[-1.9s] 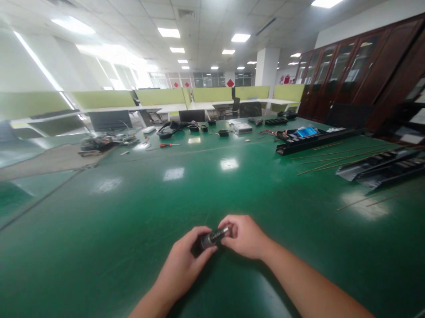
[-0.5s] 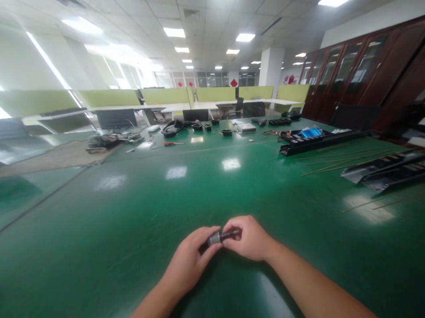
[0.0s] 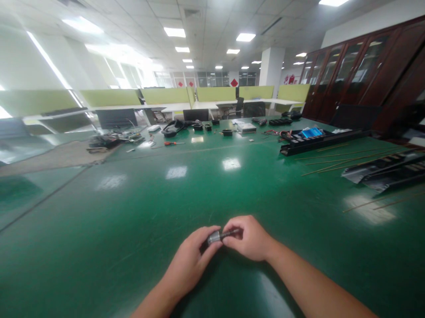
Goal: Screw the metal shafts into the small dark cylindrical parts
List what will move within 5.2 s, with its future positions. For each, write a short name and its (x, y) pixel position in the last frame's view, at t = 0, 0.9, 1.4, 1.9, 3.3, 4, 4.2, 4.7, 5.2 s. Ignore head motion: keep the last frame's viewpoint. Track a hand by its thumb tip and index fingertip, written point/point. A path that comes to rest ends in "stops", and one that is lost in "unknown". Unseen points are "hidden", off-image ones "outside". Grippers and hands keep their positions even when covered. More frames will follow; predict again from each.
left hand: (219, 243)/(221, 232) (217, 242)/(219, 230) (216, 242)/(218, 229) (215, 241)/(217, 228) (213, 241)/(215, 228) (212, 240)/(214, 226) stops
right hand: (226, 241)/(223, 240) (226, 239)/(223, 238) (226, 239)/(223, 238) (226, 238)/(223, 237) (225, 234)/(224, 235) (226, 233)/(225, 233) stops

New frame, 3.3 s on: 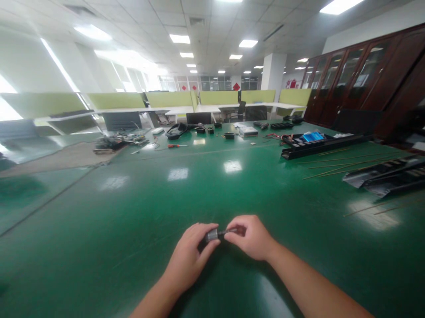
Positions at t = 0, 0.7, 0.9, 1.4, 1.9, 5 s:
right hand: (227, 235)/(226, 236) (228, 235)/(227, 234) (228, 234)/(227, 234) (229, 233)/(228, 234) (229, 233)/(228, 234) (215, 253)/(213, 254)

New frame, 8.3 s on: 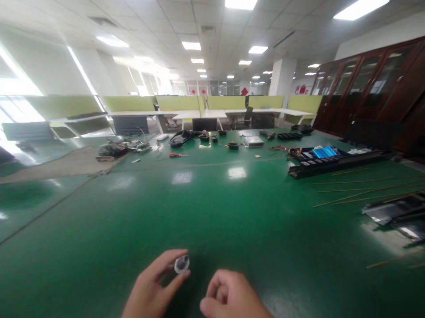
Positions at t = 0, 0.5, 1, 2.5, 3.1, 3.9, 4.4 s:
dark cylindrical part with metal shaft: (182, 263) (206, 292) (206, 298) (206, 298) (206, 297) stops
left hand: (185, 272)/(184, 256) (203, 303)/(208, 286) (206, 313)/(211, 294) (208, 311)/(212, 291) (207, 308)/(212, 290) (206, 309)/(211, 289) (204, 308)/(209, 288)

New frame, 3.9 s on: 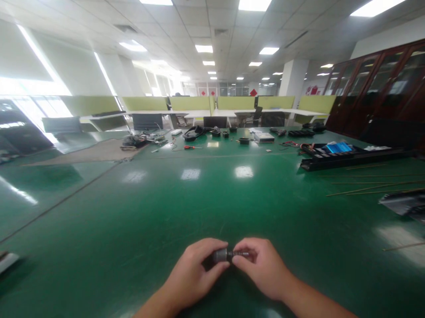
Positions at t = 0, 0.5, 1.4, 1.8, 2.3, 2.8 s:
dark cylindrical part with metal shaft: (223, 254) (222, 254) (221, 253) (220, 252) (219, 250) (214, 246)
left hand: (224, 264)/(228, 249) (222, 263)/(226, 248) (222, 261)/(226, 247) (221, 259)/(225, 245) (220, 258)/(223, 244) (216, 253)/(218, 240)
right hand: (234, 259)/(232, 258) (234, 259)/(233, 258) (235, 257)/(235, 256) (236, 255)/(237, 255) (237, 252)/(239, 254) (241, 246)/(244, 251)

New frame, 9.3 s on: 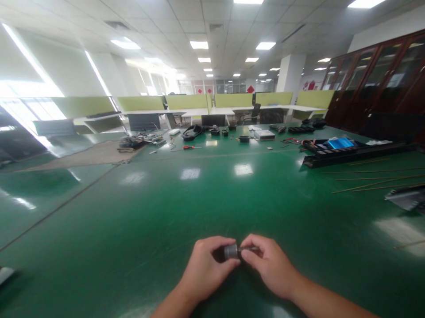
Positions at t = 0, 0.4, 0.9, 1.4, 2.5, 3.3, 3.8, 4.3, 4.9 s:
dark cylindrical part with metal shaft: (232, 252) (232, 252) (232, 252) (232, 251) (230, 248) (229, 246) stops
left hand: (236, 261)/(237, 246) (235, 261)/(236, 247) (237, 260)/(237, 246) (236, 260)/(236, 246) (234, 256)/(234, 241) (234, 253)/(232, 239) stops

